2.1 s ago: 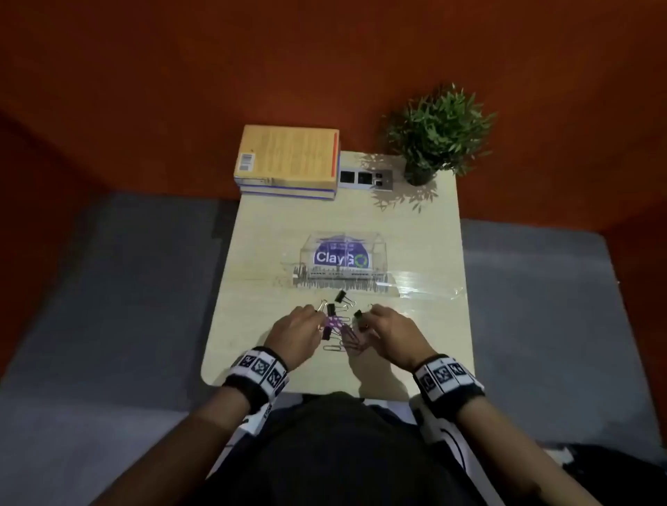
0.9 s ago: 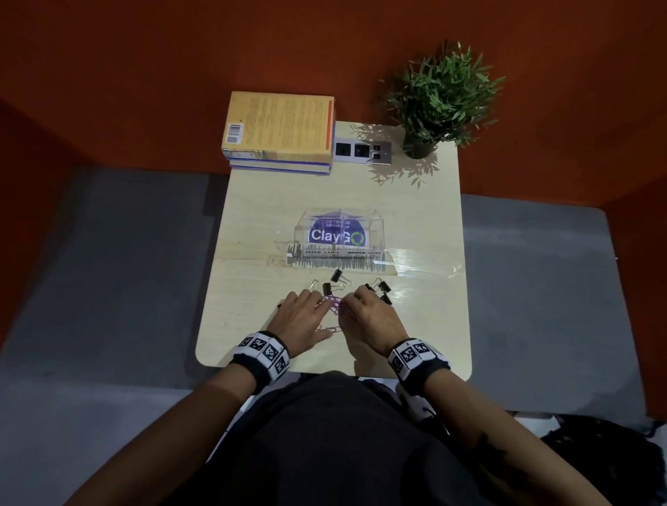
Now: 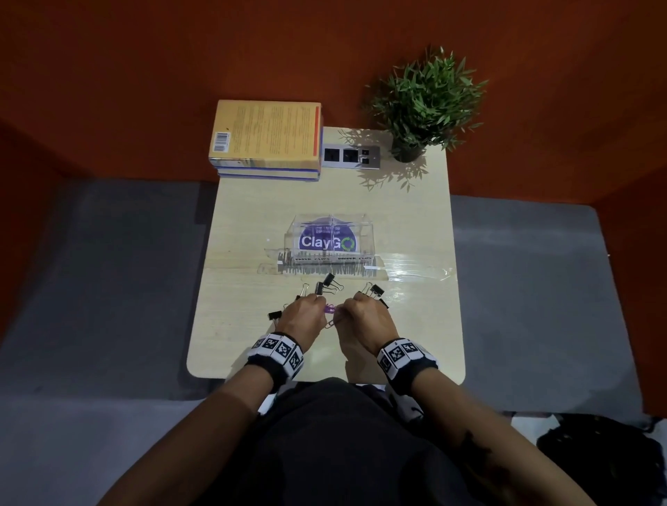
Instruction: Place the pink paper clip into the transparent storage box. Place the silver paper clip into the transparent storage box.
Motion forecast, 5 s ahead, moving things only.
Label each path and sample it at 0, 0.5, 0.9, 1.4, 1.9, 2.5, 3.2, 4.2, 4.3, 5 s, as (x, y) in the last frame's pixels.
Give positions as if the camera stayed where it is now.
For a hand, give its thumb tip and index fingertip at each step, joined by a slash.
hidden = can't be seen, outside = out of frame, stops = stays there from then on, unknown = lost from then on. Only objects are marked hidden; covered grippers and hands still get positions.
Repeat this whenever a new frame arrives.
pink paper clip: (329, 311) (329, 311) (329, 311) (329, 311) (329, 311) (315, 307) hidden hidden hidden hidden
silver-pink paper clip: (328, 343) (328, 343) (328, 343) (328, 343) (328, 343) (332, 319) (338, 314) (335, 313) stops
left hand: (317, 312)/(319, 311) (314, 243)/(318, 247) (287, 255)/(295, 252) (295, 321)/(296, 325) (321, 319)/(326, 307) (306, 307)/(306, 307) (313, 257)/(314, 258) (308, 311)/(301, 312) (302, 308)/(300, 309) (309, 314)/(309, 316)
right hand: (343, 319)/(343, 317) (356, 304)/(359, 310) (329, 238)/(324, 234) (335, 301)/(329, 298) (338, 355)/(350, 322) (349, 333)/(347, 328) (356, 305)/(358, 308) (348, 317)/(343, 319) (349, 320)/(342, 317) (339, 316)/(339, 313)

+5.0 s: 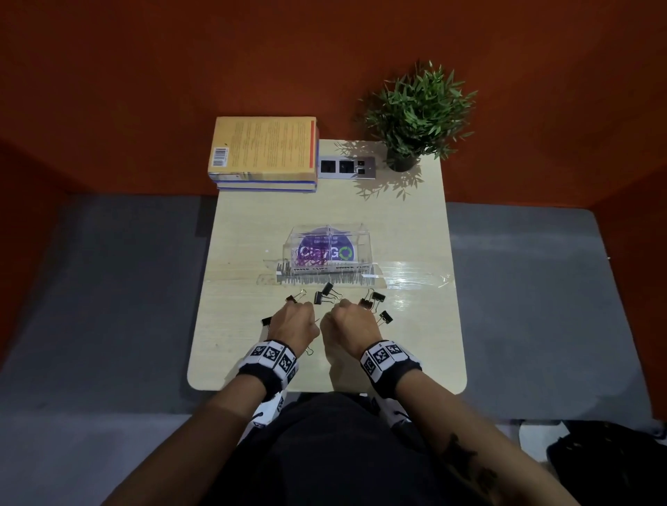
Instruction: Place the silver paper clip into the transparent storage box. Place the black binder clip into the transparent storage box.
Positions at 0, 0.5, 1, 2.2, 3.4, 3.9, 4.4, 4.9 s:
black binder clip: (301, 340) (301, 340) (301, 340) (301, 340) (301, 340) (319, 328) hidden hidden
left hand: (308, 324)/(308, 326) (311, 249)/(314, 250) (282, 325)/(273, 312) (303, 313)/(303, 288) (318, 284)/(318, 277) (321, 338)/(320, 325) (336, 308)/(344, 283) (329, 295)/(338, 293)
right hand: (339, 325)/(338, 322) (335, 330)/(339, 327) (322, 274)/(329, 274) (358, 313)/(354, 305) (363, 238)/(363, 223) (375, 319)/(379, 301) (379, 318)/(380, 311) (387, 294)/(391, 293)

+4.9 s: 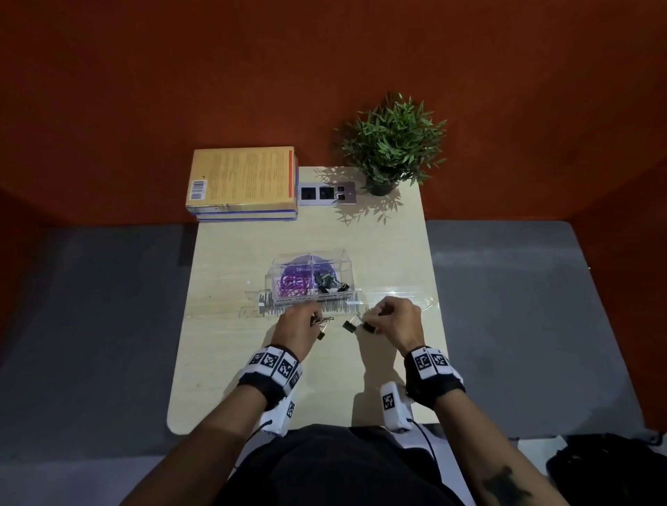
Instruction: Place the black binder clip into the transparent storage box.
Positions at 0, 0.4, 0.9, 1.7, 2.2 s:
black binder clip: (316, 320) (320, 273) hidden hidden hidden
black binder clip: (320, 336) (320, 336) (319, 335) (331, 277) hidden
black binder clip: (349, 327) (349, 327) (350, 326) (359, 336) hidden
left hand: (312, 327)/(321, 324) (323, 279)/(329, 273) (323, 342)/(323, 318) (334, 281)/(333, 270) (287, 342)/(287, 329)
right hand: (371, 322)/(375, 322) (350, 269)/(355, 267) (345, 337)/(348, 314) (358, 344)/(357, 335) (361, 321)/(363, 325)

